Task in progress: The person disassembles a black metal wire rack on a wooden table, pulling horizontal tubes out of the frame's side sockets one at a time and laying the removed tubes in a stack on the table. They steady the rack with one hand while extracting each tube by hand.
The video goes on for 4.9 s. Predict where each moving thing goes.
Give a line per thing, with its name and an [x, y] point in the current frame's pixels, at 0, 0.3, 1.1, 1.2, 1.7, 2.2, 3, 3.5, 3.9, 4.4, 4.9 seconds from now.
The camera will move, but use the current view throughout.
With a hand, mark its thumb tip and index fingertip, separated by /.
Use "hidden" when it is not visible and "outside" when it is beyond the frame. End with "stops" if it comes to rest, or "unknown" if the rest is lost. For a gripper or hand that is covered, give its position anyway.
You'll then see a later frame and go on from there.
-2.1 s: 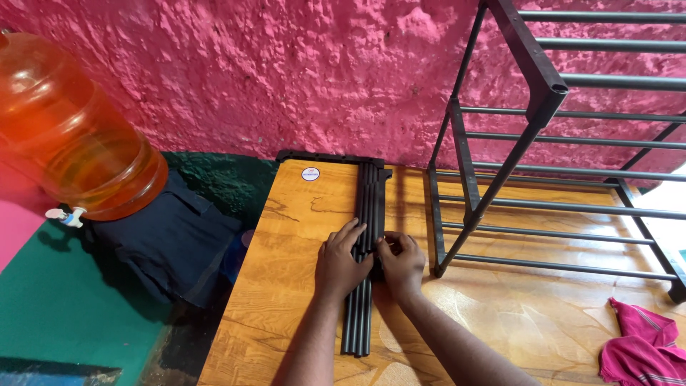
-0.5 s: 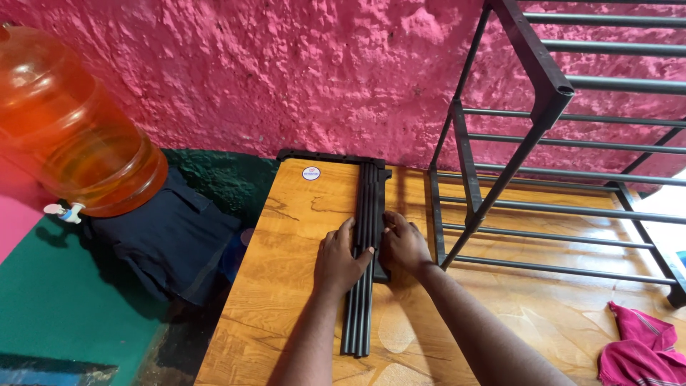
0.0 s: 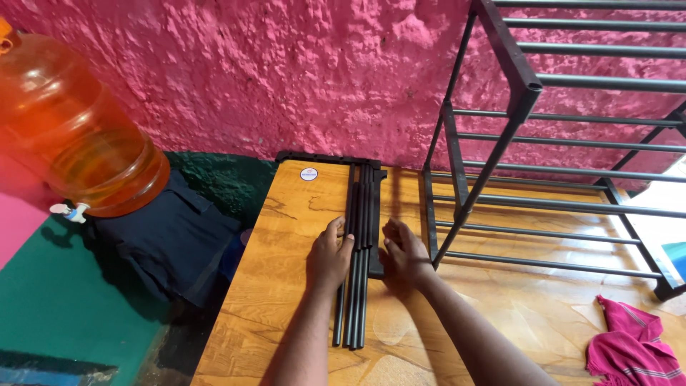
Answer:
long black metal tube: [345, 253] [344, 256] [337, 255] [336, 254] [326, 247] [324, 249] [312, 247] [326, 249] [343, 250] [351, 254] [351, 254]
short black metal tube: [356, 207] [356, 207] [356, 207] [356, 207] [358, 209] [352, 212] [329, 352] [571, 364] [535, 336] [546, 272] [512, 226]
left hand: [352, 237]/[342, 220] [348, 238]/[342, 222] [344, 251]/[336, 219] [342, 250]/[334, 219] [330, 246]/[322, 219] [332, 247]/[321, 219] [317, 245]/[308, 223] [330, 245]/[323, 228] [338, 240]/[339, 224] [349, 245]/[344, 225] [349, 247]/[343, 230]
right hand: [383, 244]/[389, 224] [394, 263]/[397, 240] [360, 202]/[366, 183] [356, 196]/[361, 180] [346, 194]/[345, 189] [341, 196]/[340, 188] [335, 350]/[327, 329] [561, 341]/[567, 330] [530, 338]/[536, 322] [550, 294]/[554, 275] [529, 232]/[524, 229]

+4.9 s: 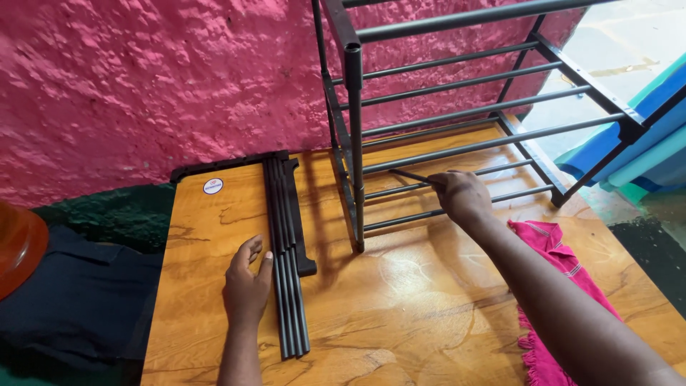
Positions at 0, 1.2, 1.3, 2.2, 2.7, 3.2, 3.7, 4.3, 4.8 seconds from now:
short black metal tube: [428, 180] [471, 193] [469, 201] [439, 351] [496, 317] [488, 306] [559, 271] [547, 276] [520, 272]
right hand: [440, 183]/[436, 181] [475, 203]/[477, 198] [477, 212]/[479, 206] [468, 361]/[479, 354] [499, 345]/[518, 347] [503, 331]/[519, 333] [573, 290]/[584, 291] [575, 292]/[581, 293] [545, 291]/[549, 288]

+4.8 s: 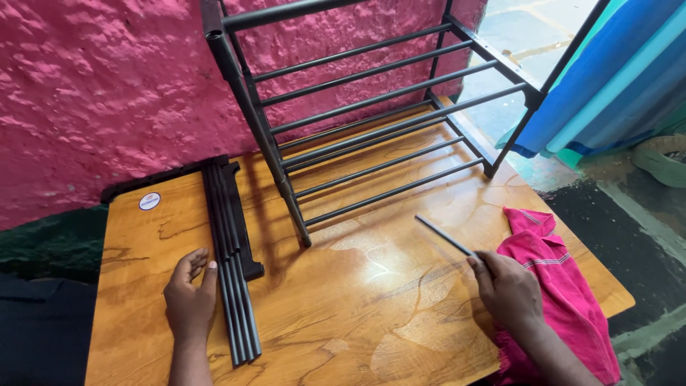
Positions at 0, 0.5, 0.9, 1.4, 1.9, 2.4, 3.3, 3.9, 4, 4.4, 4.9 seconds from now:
short black metal tube: [453, 243] [485, 230] [430, 217] [334, 244] [224, 275] [200, 237] [205, 224] stops
left hand: [213, 263]/[205, 252] [211, 268]/[202, 257] [205, 271]/[199, 260] [303, 278]/[293, 273] [240, 277]/[239, 280] [206, 240]/[196, 242] [209, 234]/[204, 237] [249, 129]/[215, 121] [252, 92]/[206, 78] [233, 43]/[224, 17] [218, 54]/[214, 30]
right hand: [478, 257]/[483, 255] [498, 250]/[508, 252] [439, 222]/[446, 216] [342, 254]/[344, 243] [311, 324]/[311, 309] [309, 319]/[312, 314] [303, 316]/[310, 318] [333, 258]/[334, 259] [346, 212]/[348, 211] [324, 57]/[321, 18] [231, 54]/[229, 31]

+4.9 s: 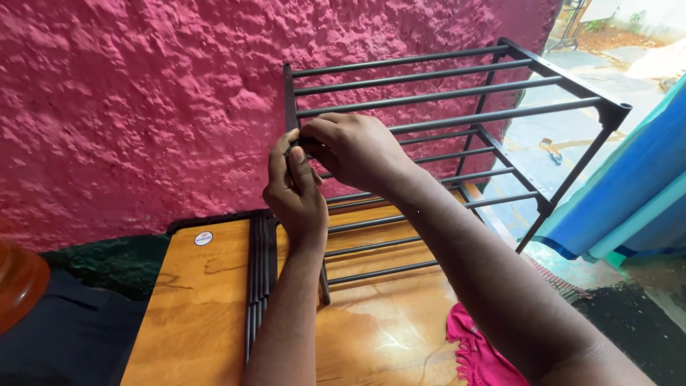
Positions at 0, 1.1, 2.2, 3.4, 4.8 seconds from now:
long black metal tube: [453, 120] [453, 120] [445, 120] [436, 107] [325, 108]
left hand: [299, 149]/[298, 132] [297, 149]/[297, 129] [295, 148]/[287, 127] stops
right hand: [307, 150]/[308, 135] [310, 150]/[319, 139] [457, 133]/[470, 107] [558, 103]/[567, 102] [462, 40]/[445, 38]

